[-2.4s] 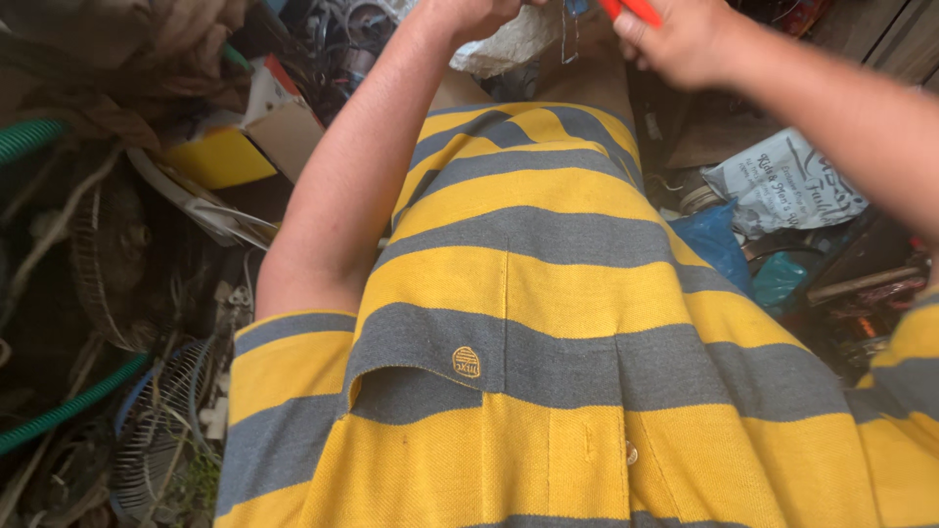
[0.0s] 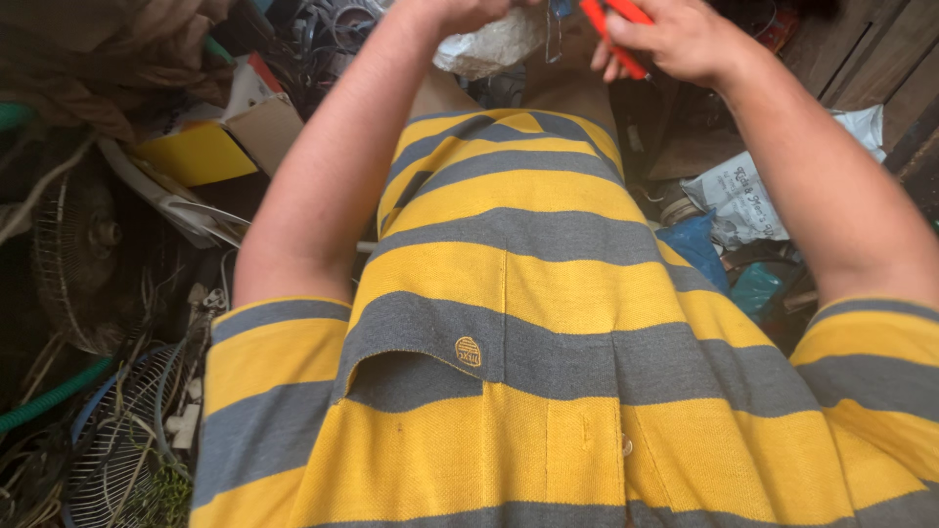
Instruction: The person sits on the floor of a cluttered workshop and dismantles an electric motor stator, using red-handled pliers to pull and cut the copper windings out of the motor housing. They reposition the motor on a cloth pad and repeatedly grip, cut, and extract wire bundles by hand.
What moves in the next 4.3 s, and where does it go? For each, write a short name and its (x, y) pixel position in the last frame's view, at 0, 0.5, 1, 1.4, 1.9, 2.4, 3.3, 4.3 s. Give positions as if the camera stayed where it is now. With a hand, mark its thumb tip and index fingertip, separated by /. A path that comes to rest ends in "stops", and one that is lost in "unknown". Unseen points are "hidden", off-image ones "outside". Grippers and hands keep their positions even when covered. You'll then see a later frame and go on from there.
red-handled cutting pliers: (605, 18) (635, 13) (667, 8) (644, 188) (817, 177) (866, 110) (610, 90) (527, 68)

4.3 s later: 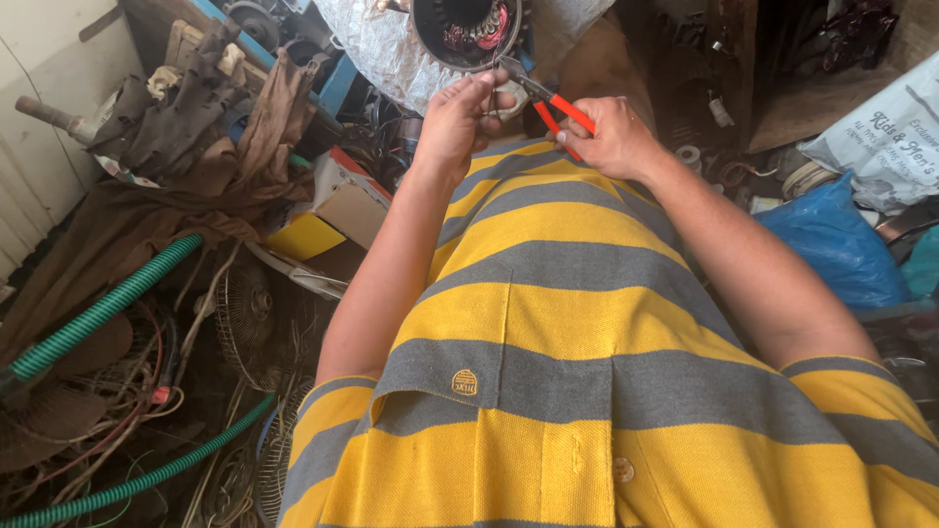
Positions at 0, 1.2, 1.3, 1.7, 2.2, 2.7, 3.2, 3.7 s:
red-handled cutting pliers: (546, 100) (530, 100) (530, 100) (545, 99) (542, 79) (557, 68) (555, 63) (549, 73)
round motor stator with copper windings: (467, 22) (479, 40) (478, 41) (475, 51) (476, 55) stops
left hand: (486, 77)/(502, 77) (475, 55)/(473, 57) (475, 54)/(473, 56) (459, 34)/(467, 32) (464, 32)/(471, 35) (472, 41)/(466, 57) (473, 48)/(469, 53) (463, 57)/(468, 47)
right hand: (559, 137)/(575, 140) (538, 134)/(555, 141) (539, 136)/(553, 141) (550, 142)/(552, 136) (562, 127)/(543, 109) (583, 117)/(564, 98) (590, 105)/(579, 102) (594, 119)/(554, 110)

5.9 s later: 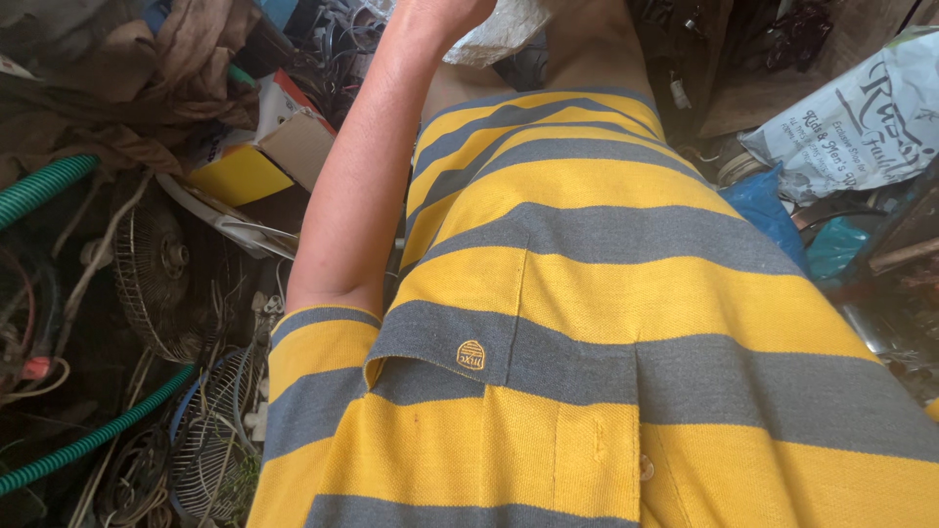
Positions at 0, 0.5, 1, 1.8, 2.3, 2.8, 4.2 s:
red-handled cutting pliers: hidden hidden hidden (626, 45) hidden hidden (782, 65)

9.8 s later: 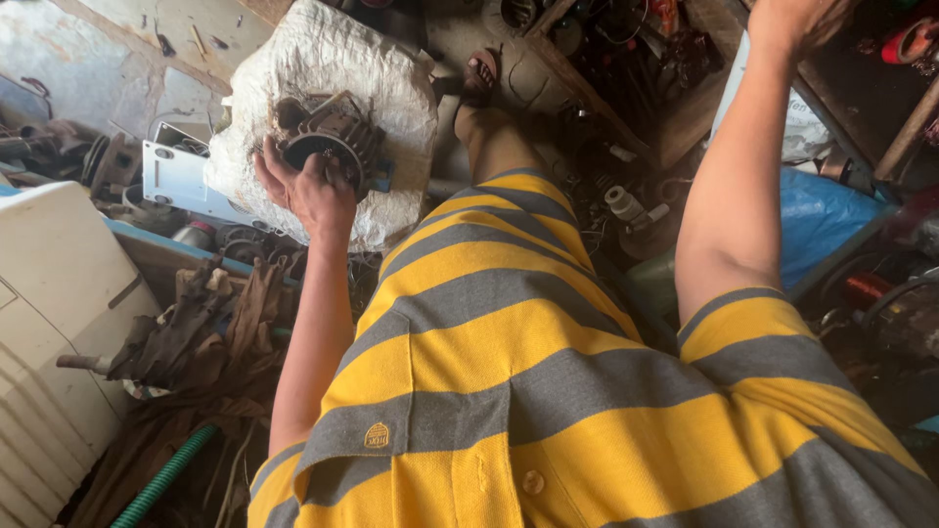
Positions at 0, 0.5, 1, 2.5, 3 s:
red-handled cutting pliers: hidden hidden (747, 73) (435, 174) (444, 158)
round motor stator with copper windings: (324, 161) (321, 162) (332, 150) (371, 145) (391, 135)
left hand: (333, 157)/(332, 157) (343, 158)/(336, 158) (351, 146)/(348, 150) (412, 179)/(383, 157) (429, 175)/(394, 151)

